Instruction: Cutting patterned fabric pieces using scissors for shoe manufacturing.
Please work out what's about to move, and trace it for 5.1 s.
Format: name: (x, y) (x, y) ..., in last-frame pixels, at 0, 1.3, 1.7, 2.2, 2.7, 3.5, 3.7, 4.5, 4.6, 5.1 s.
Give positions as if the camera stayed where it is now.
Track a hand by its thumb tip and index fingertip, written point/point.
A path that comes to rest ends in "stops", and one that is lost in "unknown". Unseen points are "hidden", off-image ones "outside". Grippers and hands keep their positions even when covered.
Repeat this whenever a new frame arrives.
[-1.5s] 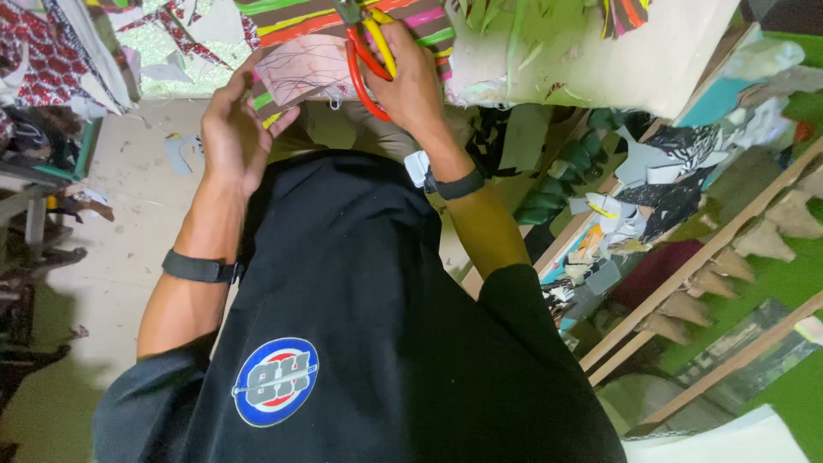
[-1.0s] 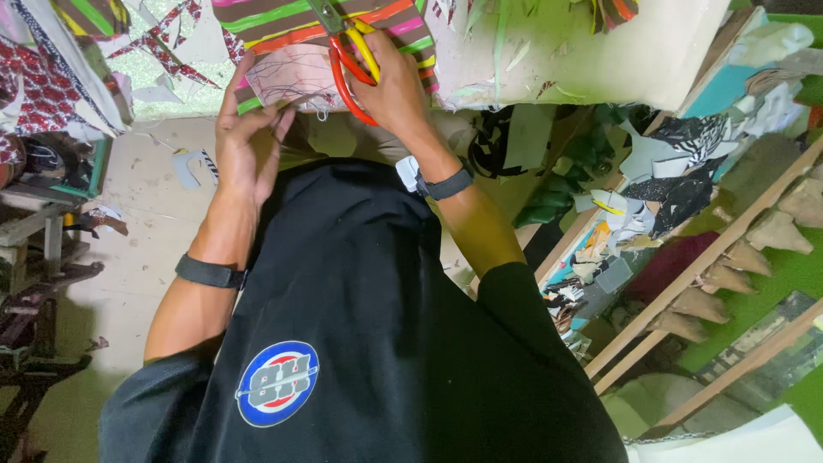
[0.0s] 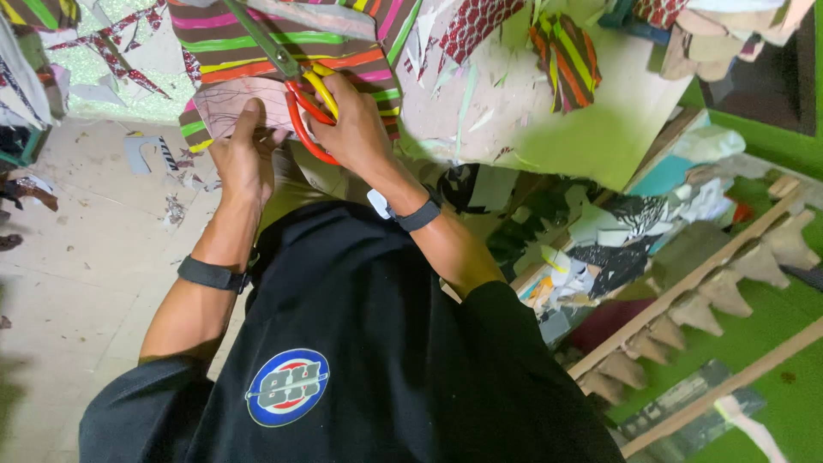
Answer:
scissors with red and yellow handles: (293, 75) (470, 104) (405, 98) (357, 39) (364, 39) (358, 37) (360, 38) (318, 147) (305, 151) (288, 118)
pink paper pattern template: (244, 105) outside outside (216, 10) (208, 0) (208, 2) (211, 5) (210, 0) outside (216, 8)
brown fabric with colorful stripes: (276, 45) (371, 21) outside outside outside outside outside outside outside outside
left hand: (253, 105)/(251, 97) outside outside (211, 9)/(227, 2) outside (207, 6)/(222, 2) (223, 16)/(224, 6) (221, 12)/outside (221, 10)/(223, 2) (228, 20)/(239, 29)
right hand: (305, 114)/(317, 85) (442, 130)/(462, 118) (381, 128)/(391, 113) (316, 53)/(324, 41) (311, 49)/(326, 47) (312, 48)/(328, 48) (313, 49)/(330, 52) (321, 174)/(302, 169) (314, 177)/(292, 177) (293, 139)/(266, 140)

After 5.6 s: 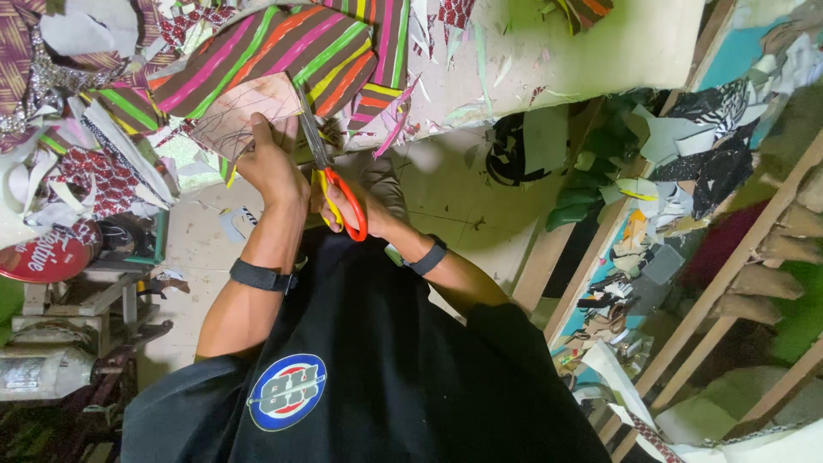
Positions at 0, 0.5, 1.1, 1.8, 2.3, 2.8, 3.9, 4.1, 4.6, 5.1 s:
scissors with red and yellow handles: (323, 166) (324, 165) (327, 168) (328, 168) (328, 167) (328, 168) (325, 162) (323, 155) (328, 160) (351, 158)
pink paper pattern template: (247, 111) (247, 112) (250, 112) (248, 114) (248, 113) (248, 114) (248, 120) (251, 120) (262, 126) (285, 136)
brown fabric with colorful stripes: (273, 58) (273, 58) (276, 59) (276, 61) (274, 60) (273, 61) (264, 64) (262, 63) (257, 75) (262, 93)
left hand: (257, 117)/(259, 111) (257, 116)/(263, 114) (261, 118)/(257, 109) (259, 118)/(266, 108) (261, 118)/(270, 116) (257, 118)/(264, 111) (258, 122)/(270, 118) (260, 123)/(271, 118) (267, 131)/(274, 122) (284, 141)/(292, 134)
right hand: (333, 187)/(326, 204) (330, 186)/(329, 201) (330, 188)/(328, 203) (342, 197)/(323, 199) (344, 200)/(325, 198) (339, 203)/(328, 199) (327, 202)/(328, 193) (327, 190)/(326, 187) (343, 197)/(329, 189) (369, 192)/(353, 188)

